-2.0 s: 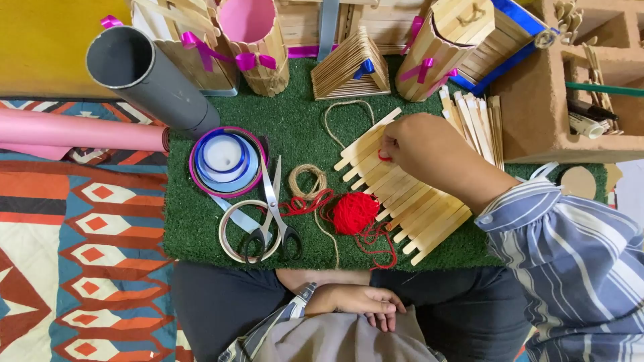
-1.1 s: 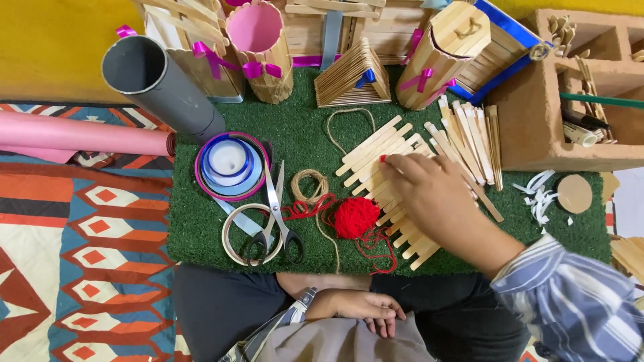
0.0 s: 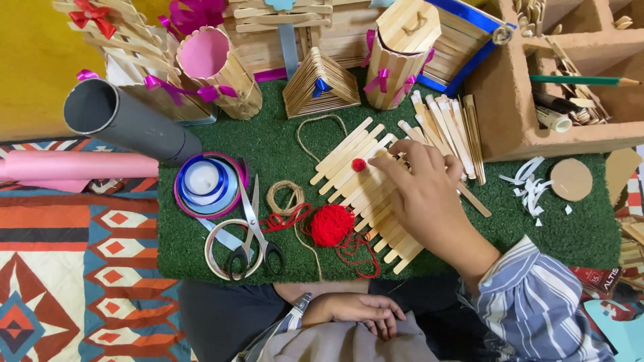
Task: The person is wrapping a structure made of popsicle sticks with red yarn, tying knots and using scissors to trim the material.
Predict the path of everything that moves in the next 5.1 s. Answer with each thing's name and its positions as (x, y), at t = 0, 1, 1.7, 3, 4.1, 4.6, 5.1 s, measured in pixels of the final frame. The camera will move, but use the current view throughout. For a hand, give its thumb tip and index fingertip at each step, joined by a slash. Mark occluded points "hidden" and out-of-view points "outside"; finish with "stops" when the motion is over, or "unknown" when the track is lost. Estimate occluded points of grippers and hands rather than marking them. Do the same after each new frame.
red yarn strand end: (359, 255) (359, 255) (359, 255) (381, 293) (360, 254) (370, 281) (381, 288)
left hand: (386, 314)/(400, 319) (384, 304)/(398, 313) (322, 293)/(321, 287) (351, 317)/(354, 313) (327, 260)/(329, 245) (342, 278)/(349, 259) (363, 295)/(367, 283)
right hand: (401, 186)/(374, 160) (386, 188)/(358, 168) (408, 280)/(400, 272) (411, 297)/(411, 293) (360, 277)/(395, 280) (392, 314)/(397, 312) (383, 309)/(399, 289)

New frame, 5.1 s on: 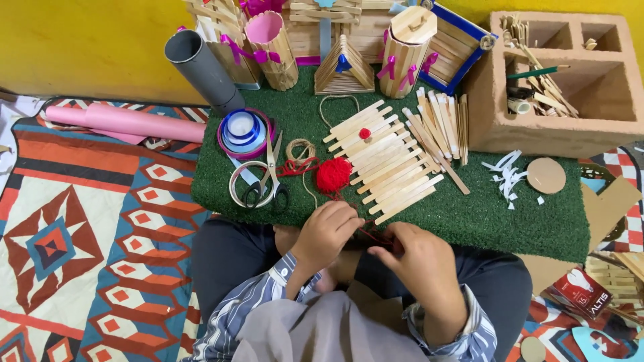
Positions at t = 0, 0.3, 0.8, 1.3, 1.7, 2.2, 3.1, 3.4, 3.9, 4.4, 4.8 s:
red yarn ball: (333, 175) (333, 175) (326, 164) (336, 175) (299, 170) (289, 154) (286, 174) stops
red yarn strand end: (374, 237) (363, 235) (421, 246) (446, 276) (472, 261) (492, 246) (387, 249) (394, 257) (380, 239) stops
left hand: (358, 229)/(362, 221) (351, 230)/(353, 223) (330, 198)/(337, 190) (327, 198)/(342, 182) (284, 178)/(294, 159) (281, 172)/(287, 139) (366, 254)/(369, 261) (378, 266)/(380, 272) (372, 254)/(381, 232) (373, 245)/(377, 242) (376, 254)/(375, 250)
right hand: (373, 252)/(389, 238) (375, 247)/(374, 246) (501, 298)/(491, 309) (305, 263)/(309, 271) (289, 263)/(274, 256) (556, 291)/(528, 298) (410, 248)/(406, 255) (417, 250)/(414, 259) (389, 250)/(387, 240) (386, 256)/(385, 248) (389, 251)/(386, 241)

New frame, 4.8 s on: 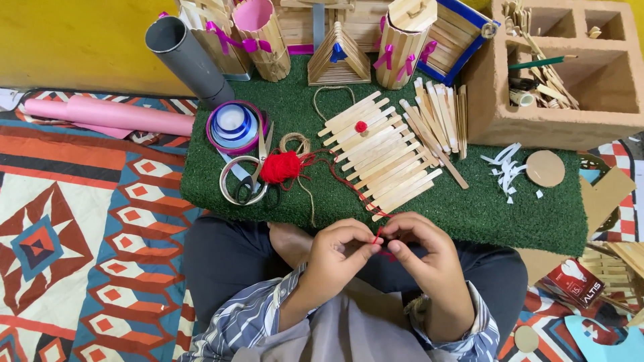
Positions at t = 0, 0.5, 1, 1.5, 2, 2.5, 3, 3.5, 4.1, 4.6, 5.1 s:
left hand: (375, 249)/(374, 245) (373, 252)/(374, 246) (359, 231)/(360, 226) (368, 242)/(370, 232) (369, 241)/(371, 236) (368, 239)/(375, 231) (364, 239)/(363, 236) (361, 239)/(361, 234) (369, 245)/(377, 232) (366, 240)/(365, 232) (368, 242)/(370, 218)
right hand: (388, 247)/(385, 235) (387, 245)/(387, 244) (414, 240)/(424, 235) (377, 248)/(379, 242) (370, 249)/(376, 244) (373, 244)/(375, 234) (372, 246)/(371, 235) (379, 240)/(376, 230) (378, 246)/(377, 236) (379, 249)/(378, 240) (389, 242)/(389, 235)

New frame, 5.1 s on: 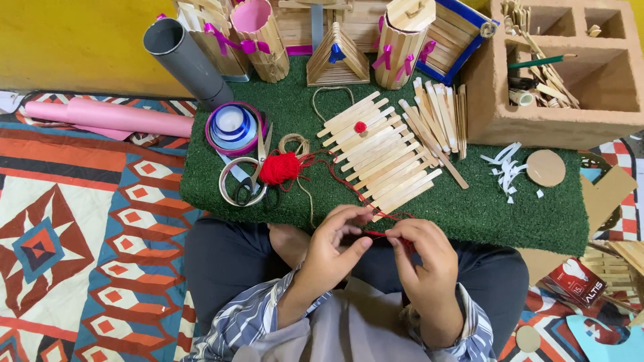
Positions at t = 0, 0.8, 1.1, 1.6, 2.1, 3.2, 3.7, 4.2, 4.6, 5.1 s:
left hand: (369, 242)/(370, 219) (366, 241)/(371, 237) (361, 231)/(361, 227) (359, 229)/(359, 223) (367, 238)/(365, 232) (371, 249)/(374, 241) (371, 246)/(370, 238) (371, 245)/(372, 237) (369, 242)/(373, 237) (369, 248)/(370, 245)
right hand: (390, 243)/(389, 235) (390, 234)/(389, 226) (379, 242)/(379, 232) (379, 242)/(380, 236) (372, 252)/(375, 244) (384, 249)/(384, 238) (383, 249)/(378, 243) (384, 248)/(383, 242) (378, 250)/(377, 240) (383, 254)/(382, 247)

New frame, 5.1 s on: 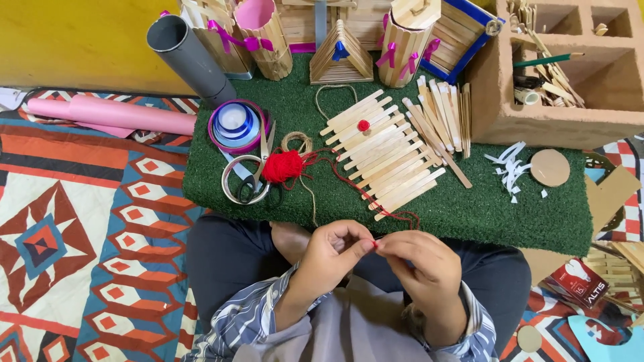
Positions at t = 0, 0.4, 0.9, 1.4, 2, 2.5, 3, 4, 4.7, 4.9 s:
red yarn strand end: (375, 244) (378, 253) (372, 240) (378, 245) (372, 241) (375, 251) (369, 240) (361, 230) (374, 245) (374, 251)
left hand: (370, 247)/(371, 245) (376, 254)/(378, 254) (373, 243)/(369, 241) (374, 246)/(375, 242) (365, 245)/(364, 239) (374, 258)/(376, 240) (370, 240)/(367, 240) (359, 234)/(359, 228) (370, 255)/(371, 242) (371, 256)/(369, 241)
right hand: (384, 253)/(384, 247) (383, 252)/(383, 243) (379, 250)/(375, 238) (374, 251)/(372, 247) (386, 250)/(383, 242) (379, 252)/(381, 247) (370, 248)/(369, 241) (370, 247)/(369, 242) (381, 245)/(378, 236) (379, 250)/(377, 242)

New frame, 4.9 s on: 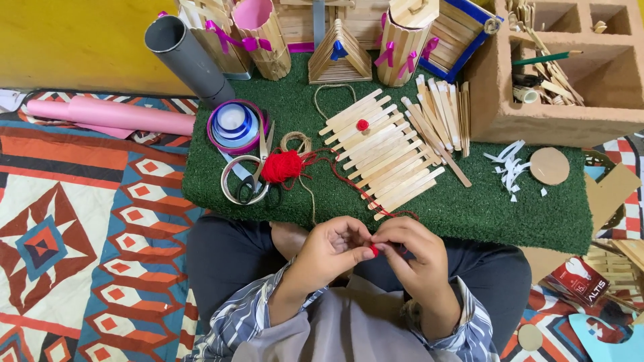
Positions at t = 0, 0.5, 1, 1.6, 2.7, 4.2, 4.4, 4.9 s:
red yarn strand end: (373, 249) (373, 241) (372, 247) (365, 235) (363, 233) (368, 236) (369, 242) (375, 250)
left hand: (370, 255)/(368, 239) (368, 241)/(367, 240) (368, 249)/(370, 248) (361, 235)/(363, 234) (359, 237)/(364, 232) (362, 240)/(364, 232) (362, 243)/(363, 233) (370, 253)/(375, 239)

